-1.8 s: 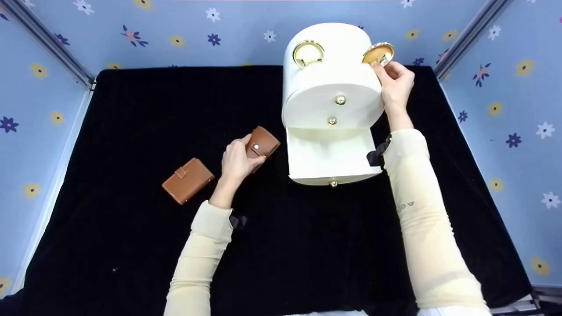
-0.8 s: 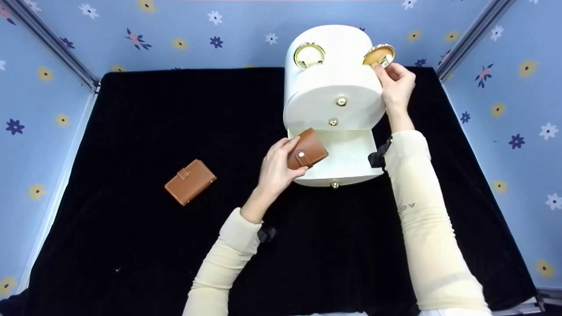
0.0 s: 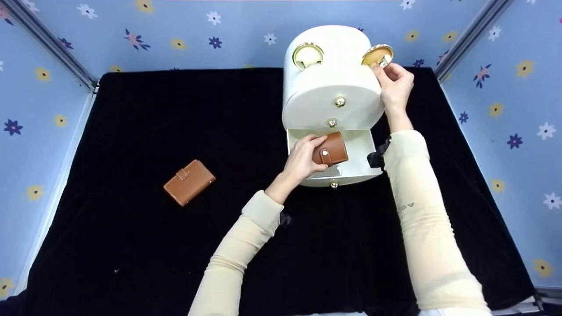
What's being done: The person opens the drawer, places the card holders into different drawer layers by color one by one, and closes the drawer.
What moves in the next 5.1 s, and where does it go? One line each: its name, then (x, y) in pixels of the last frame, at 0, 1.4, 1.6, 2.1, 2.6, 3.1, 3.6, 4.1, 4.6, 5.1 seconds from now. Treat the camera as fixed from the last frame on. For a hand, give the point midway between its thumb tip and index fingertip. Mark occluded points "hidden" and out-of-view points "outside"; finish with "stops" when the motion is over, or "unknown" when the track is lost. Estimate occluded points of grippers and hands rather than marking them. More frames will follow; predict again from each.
brown card holder with silver snap: (328, 150) (324, 164) stops
brown card holder with strap tab: (190, 183) (190, 183) (190, 183) (190, 183) (190, 183) (190, 183) (190, 182) (190, 182) (192, 181) (202, 177)
left hand: (320, 148) (294, 143) (283, 145) (252, 150) (222, 157) (198, 165) (191, 171) (192, 172) (193, 171) (202, 168)

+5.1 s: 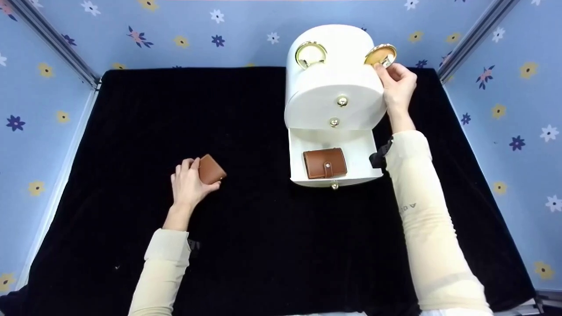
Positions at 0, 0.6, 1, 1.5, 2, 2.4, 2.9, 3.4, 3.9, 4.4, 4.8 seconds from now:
brown card holder with strap tab: (203, 175) (222, 171) (243, 167) (269, 161) (297, 154) (313, 152) (326, 153) (327, 162) stops
left hand: (204, 166) (223, 163) (244, 160) (270, 154) (296, 149) (313, 146) (326, 147) (333, 148) (336, 149) (336, 165) (335, 181)

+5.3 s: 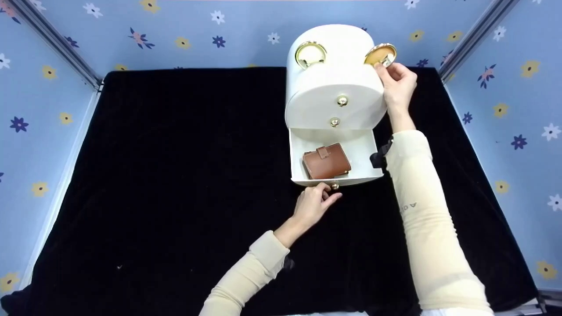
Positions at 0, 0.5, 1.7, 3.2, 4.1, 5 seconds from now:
white drawer with gold knob: (335, 159) (335, 159) (333, 156) (333, 142) (330, 137) hidden
left hand: (330, 189) (331, 193) (330, 185) (328, 160) (325, 148) unknown

